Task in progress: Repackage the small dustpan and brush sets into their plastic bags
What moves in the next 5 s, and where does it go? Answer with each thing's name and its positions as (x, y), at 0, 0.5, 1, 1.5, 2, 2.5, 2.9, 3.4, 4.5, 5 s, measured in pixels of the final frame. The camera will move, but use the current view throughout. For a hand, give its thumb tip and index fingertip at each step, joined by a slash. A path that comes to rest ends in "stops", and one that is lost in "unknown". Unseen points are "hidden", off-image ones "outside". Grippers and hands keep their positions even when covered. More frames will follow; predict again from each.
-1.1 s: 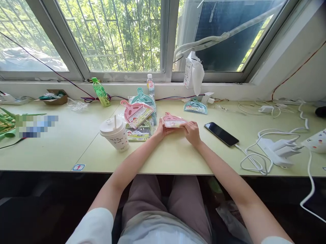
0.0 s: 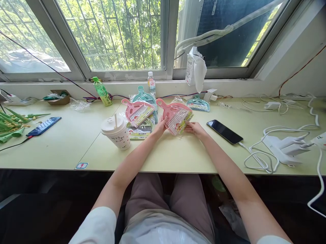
pink dustpan: (175, 116) (177, 115) (182, 125) (190, 117) (203, 114) (202, 114) (200, 114) (200, 115) (190, 114) hidden
small pink brush: (176, 117) (177, 116) (183, 125) (191, 117) (203, 114) (202, 114) (201, 114) (201, 115) (191, 114) hidden
clear plastic bag: (176, 118) (177, 115) (175, 121) (170, 112) (152, 101) (151, 111) (146, 108) (145, 109) (136, 112) (136, 112)
green printed label card: (183, 123) (186, 120) (191, 120) (200, 115) (210, 117) (210, 117) (209, 117) (208, 117) (200, 118) (192, 123)
left hand: (169, 115)/(169, 113) (166, 113)/(170, 115) (168, 115)/(168, 114) (165, 114)/(167, 116) (150, 105)/(154, 107) (145, 106)/(146, 113) (143, 108)/(149, 117) (159, 111)/(158, 113) (173, 117)/(174, 119) unknown
right hand: (183, 120)/(184, 124) (183, 119)/(185, 119) (189, 119)/(189, 117) (199, 115)/(201, 114) (208, 116)/(211, 115) (207, 117)/(210, 117) (206, 117)/(209, 117) (205, 116)/(208, 115) (196, 116)/(198, 115) (191, 125)/(191, 120)

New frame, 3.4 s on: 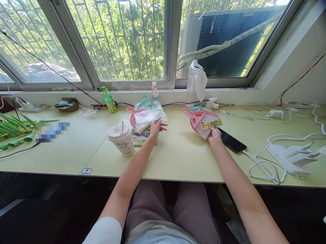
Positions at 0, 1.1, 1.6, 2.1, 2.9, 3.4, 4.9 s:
pink dustpan: (203, 122) (193, 121) hidden hidden (184, 138) (177, 132) (190, 143)
small pink brush: (203, 122) (193, 121) hidden hidden (182, 136) (208, 123) (190, 139)
clear plastic bag: (149, 117) (141, 120) stops
green printed label card: (211, 124) (202, 125) (195, 130) (214, 130) stops
black smartphone: (232, 141) (232, 141) (232, 141) (242, 142) stops
left hand: (163, 118)/(162, 120) (176, 125)/(178, 126) unknown
right hand: (207, 124)/(211, 122) (198, 123)/(201, 123) (194, 132)/(194, 127) (214, 130)/(214, 127) (183, 127)/(184, 131) (209, 117)/(201, 122) (188, 131)/(191, 132)

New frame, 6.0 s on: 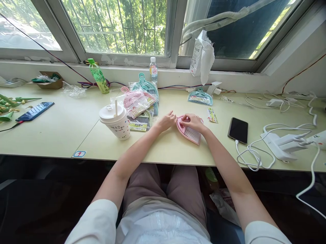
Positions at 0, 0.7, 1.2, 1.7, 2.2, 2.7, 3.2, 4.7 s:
pink dustpan: (188, 129) (184, 126) (178, 119) (176, 116) (175, 111) stops
small pink brush: (188, 129) (184, 125) (177, 118) (175, 116) (174, 109) stops
green printed label card: (212, 116) (212, 116) (205, 111) (199, 114) (187, 109) (182, 112) stops
left hand: (173, 120)/(175, 120) (182, 118)/(181, 112) (173, 117)/(170, 112) (170, 115)/(167, 109) (174, 115)/(170, 107) (178, 116)/(171, 104) stops
right hand: (180, 123)/(183, 122) (184, 113)/(184, 113) (204, 117)/(202, 115) (197, 115)/(197, 112) (187, 112)/(189, 113) (181, 115)/(186, 117) (182, 113)/(187, 118) (183, 113)/(182, 113)

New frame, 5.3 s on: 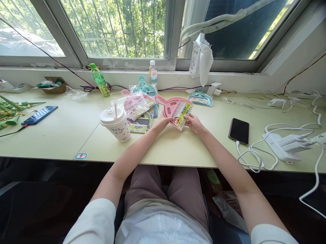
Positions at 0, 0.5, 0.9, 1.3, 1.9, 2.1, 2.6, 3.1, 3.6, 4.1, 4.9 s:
pink dustpan: (177, 111) (181, 108) (181, 109) (181, 108) (183, 108) (181, 111) (179, 113) (180, 112) (181, 113) (181, 112) (181, 110)
small pink brush: (177, 110) (181, 108) (181, 109) (181, 108) (183, 108) (181, 110) (179, 112) (180, 112) (181, 112) (181, 112) (181, 109)
clear plastic bag: (138, 104) (138, 104) (138, 103) (134, 101) (143, 92) (148, 94) (144, 97) (146, 97) (147, 97) stops
green printed label card: (183, 116) (188, 112) (187, 114) (187, 113) (190, 113) (188, 115) (186, 116) (187, 116) (188, 116) (188, 115) (188, 113)
left hand: (175, 119)/(172, 106) (164, 106)/(167, 105) (151, 105)/(153, 96) (148, 106)/(144, 94) (148, 108)/(154, 103) (148, 107)/(155, 105) (155, 105)/(154, 102) (156, 109)/(151, 99) (155, 110)/(157, 103) (151, 108)/(154, 106) (156, 104)/(158, 100)
right hand: (182, 115)/(182, 114) (186, 113)/(187, 111) (185, 114)/(187, 112) (185, 114)/(187, 112) (187, 114)/(189, 112) (186, 115)/(188, 113) (185, 116)/(186, 113) (186, 117)/(187, 113) stops

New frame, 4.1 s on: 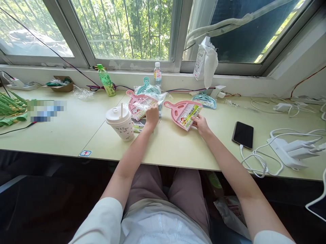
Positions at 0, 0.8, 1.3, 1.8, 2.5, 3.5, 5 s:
pink dustpan: (184, 114) (185, 111) (182, 112) (187, 107) stops
small pink brush: (184, 113) (185, 111) (182, 111) (187, 107) stops
clear plastic bag: (152, 101) (153, 99) (158, 100) (181, 95) (184, 101) (185, 105) (186, 106)
left hand: (155, 108)/(158, 107) (160, 105)/(162, 101) (165, 108)/(168, 104) (171, 107)/(165, 95) (183, 116)/(184, 113) (185, 119)/(186, 116) (182, 118)/(179, 112)

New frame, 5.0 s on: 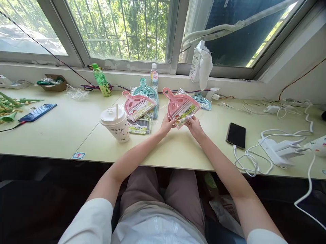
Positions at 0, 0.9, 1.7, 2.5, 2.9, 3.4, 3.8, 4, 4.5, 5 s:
pink dustpan: (181, 107) (181, 108) (181, 109) (180, 109) (180, 109) (175, 109) (171, 110) (173, 113) (175, 114) (177, 114)
small pink brush: (181, 107) (181, 108) (181, 109) (180, 109) (180, 109) (175, 109) (171, 109) (173, 112) (175, 113) (177, 114)
clear plastic bag: (182, 108) (182, 110) (181, 110) (181, 110) (181, 110) (176, 111) (172, 112) (174, 115) (176, 115) (178, 116)
green printed label card: (186, 115) (185, 115) (185, 115) (185, 115) (186, 115) (181, 115) (175, 113) (176, 116) (178, 118) (180, 120)
left hand: (178, 120)/(175, 113) (179, 120)/(175, 113) (179, 121)/(175, 114) (178, 121)/(175, 115) (179, 121)/(175, 115) (172, 117)/(169, 113) (165, 115)/(163, 113) (166, 116)/(165, 115) (168, 119)/(169, 117) (173, 121)/(172, 118)
right hand: (184, 117)/(186, 115) (183, 119)/(185, 115) (184, 118)/(185, 115) (184, 119)/(185, 115) (184, 118)/(185, 116) (183, 115)/(182, 117) (190, 118)/(194, 108) (189, 115)/(189, 113) (190, 113)/(189, 115) (190, 114)/(190, 115)

